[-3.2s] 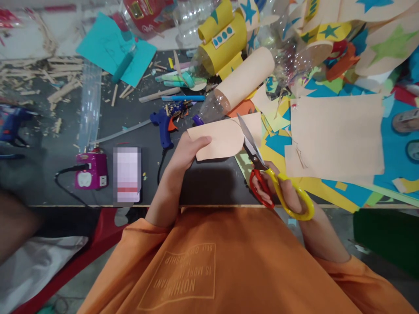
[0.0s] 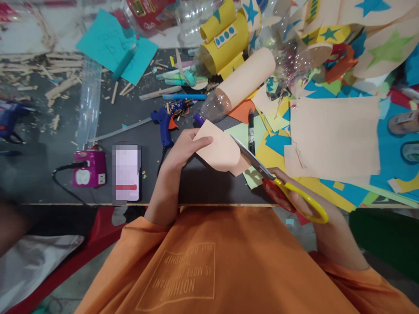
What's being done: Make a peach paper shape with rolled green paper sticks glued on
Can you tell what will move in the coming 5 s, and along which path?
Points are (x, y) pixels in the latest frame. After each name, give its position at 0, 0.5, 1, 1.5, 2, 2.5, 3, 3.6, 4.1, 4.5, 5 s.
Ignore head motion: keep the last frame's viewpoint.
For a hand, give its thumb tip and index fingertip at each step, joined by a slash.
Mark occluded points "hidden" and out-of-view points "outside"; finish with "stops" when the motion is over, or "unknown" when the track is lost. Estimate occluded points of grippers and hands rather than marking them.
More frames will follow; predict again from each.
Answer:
red and yellow handled scissors: hidden hidden (270, 177) (270, 177) (287, 159) (309, 152) (299, 131) (298, 127) stops
rounded peach paper shape: (218, 147) (220, 149) (221, 150) (221, 149) (218, 136) (211, 121) (213, 117) (229, 124) (238, 121) (240, 121) (242, 124)
peach paper offcut: (241, 166) (242, 169) (242, 170) (242, 171) (250, 148) stops
left hand: (216, 139)/(215, 139) (219, 142)/(214, 145) (219, 142)/(214, 145) (219, 142)/(214, 144) (212, 128)/(211, 133) (202, 123)/(203, 120) (207, 129)/(206, 121) (227, 139)/(221, 128) (226, 133)/(213, 123) (227, 134)/(212, 130) (233, 144)/(225, 143)

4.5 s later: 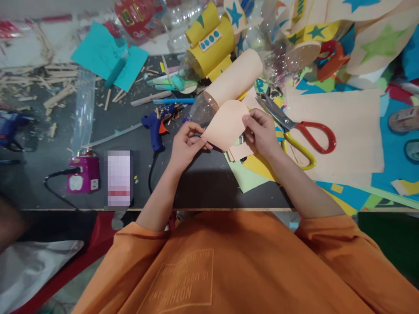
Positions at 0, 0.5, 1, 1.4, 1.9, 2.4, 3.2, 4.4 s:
rounded peach paper shape: (227, 125) (229, 127) (221, 122) (225, 125) (220, 125) (220, 127) (216, 132) (216, 142)
left hand: (213, 139)/(200, 134) (221, 148)/(214, 147) (208, 130)/(211, 137) (216, 141)/(217, 130) (216, 144)/(216, 132) (216, 146)/(218, 135) (215, 145)/(218, 141) (209, 138)/(208, 144)
right hand: (243, 112)/(247, 123) (241, 113)/(250, 122) (244, 117)/(243, 114) (231, 135)/(227, 128) (222, 147)/(218, 131) (224, 145)/(221, 137) (224, 146)/(221, 139) (231, 137)/(230, 142)

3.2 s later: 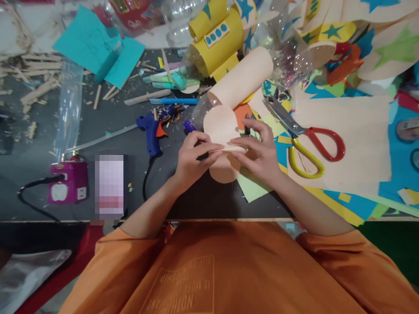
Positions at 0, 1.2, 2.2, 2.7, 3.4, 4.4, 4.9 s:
rounded peach paper shape: (223, 138) (222, 149) (222, 157) (227, 150) (224, 148) (230, 141) (220, 136)
left hand: (221, 152)/(224, 147) (214, 144)/(213, 150) (210, 141)/(206, 143) (215, 150)/(214, 138) (216, 149)/(213, 129) (218, 154)/(206, 146) (210, 152)/(217, 133)
right hand: (230, 153)/(228, 146) (239, 144)/(238, 149) (238, 148)/(235, 145) (243, 143)/(239, 140) (236, 149)/(231, 142) (238, 144)/(241, 146) (277, 141)/(275, 128)

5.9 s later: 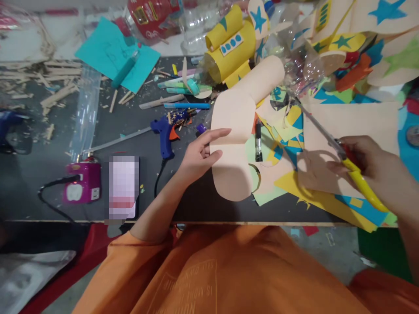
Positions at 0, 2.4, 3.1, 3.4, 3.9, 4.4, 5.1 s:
red and yellow handled scissors: (343, 157) (311, 171) (305, 174) (304, 174) (305, 173) (299, 174) (290, 172)
rounded peach paper shape: (232, 140) (245, 135) (248, 141) (249, 141) (247, 143) (248, 144) (251, 146)
left hand: (222, 152)/(231, 133) (235, 170)/(242, 132) (235, 174)/(244, 135) (235, 173)/(243, 134) (235, 174)/(245, 134) (237, 174)/(246, 135) (236, 174)/(249, 138)
right hand: (323, 161)/(329, 149) (304, 181)/(300, 168) (296, 186)/(294, 171) (293, 187)/(292, 172) (298, 186)/(293, 171) (292, 187)/(289, 173) (279, 183)/(279, 169)

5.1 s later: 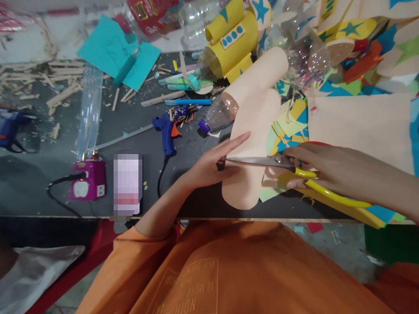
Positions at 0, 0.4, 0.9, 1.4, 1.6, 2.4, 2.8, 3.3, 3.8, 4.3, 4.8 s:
red and yellow handled scissors: (293, 167) (292, 168) (305, 170) (342, 159) (342, 155) (343, 151) stops
rounded peach paper shape: (253, 140) (252, 140) (249, 133) (227, 144) (218, 154) (230, 145) stops
rounded peach paper half: hidden hidden hidden (226, 197) (221, 196) (219, 189) stops
light green paper sheet: (269, 169) (269, 169) (269, 169) (269, 169) (269, 169) (267, 167) (271, 167) (271, 169) (234, 175) (223, 163) (230, 170)
black marker pen: hidden hidden hidden (263, 139) (263, 139) (263, 139) (268, 134) (275, 128) (277, 123) (287, 125) (289, 125)
left hand: (238, 170)/(252, 133) (236, 169)/(251, 132) (242, 167)/(245, 129) (220, 176)/(222, 144) (214, 179)/(216, 157) (227, 174)/(228, 159) (243, 147)/(248, 139) (254, 154)/(259, 153) (199, 167)/(208, 160) (191, 166)/(191, 156) (198, 169)/(193, 157)
right hand: (282, 178)/(282, 165) (282, 178)/(280, 166) (295, 183)/(293, 167) (338, 167)/(339, 156) (339, 166)/(343, 150) (249, 156)/(242, 144) (257, 145)/(250, 140) (253, 153)/(243, 139) (264, 145)/(248, 132) (273, 137)/(265, 133) (265, 142)/(261, 130)

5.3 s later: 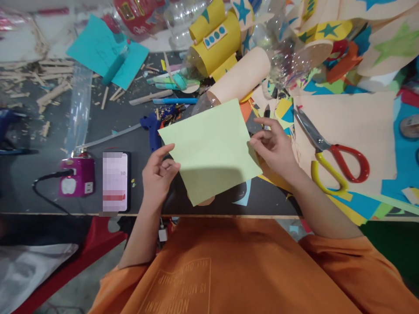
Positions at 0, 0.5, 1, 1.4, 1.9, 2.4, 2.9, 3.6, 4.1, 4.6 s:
rounded peach paper shape: (209, 143) (209, 143) (209, 143) (210, 141) (211, 140) (218, 141) (219, 139) (222, 140) (219, 139) (218, 140)
rounded peach paper half: (206, 201) (206, 201) (206, 201) (195, 181) (204, 173) (199, 173) stops
light green paper sheet: (211, 152) (233, 161) (253, 180) (243, 186) (256, 191) (239, 180) (239, 179) (244, 181) stops
black marker pen: (266, 122) (266, 122) (266, 122) (266, 122) (266, 122) (266, 122) (275, 115) (261, 126) stops
left hand: (182, 161)/(172, 147) (179, 172)/(177, 152) (203, 167)/(205, 149) (205, 162)/(209, 146) (208, 151)/(209, 140) (214, 151)/(216, 136) (211, 149)/(217, 137) (211, 162)/(213, 136) (212, 163)/(214, 137) (216, 157)/(214, 135)
right hand: (250, 141)/(250, 121) (262, 140)/(251, 133) (254, 142)/(239, 145) (231, 185)/(223, 171) (243, 194)/(233, 178) (234, 170)/(225, 164) (276, 130)/(267, 130) (231, 164)/(224, 156) (232, 158)/(219, 153) (233, 158)/(219, 151)

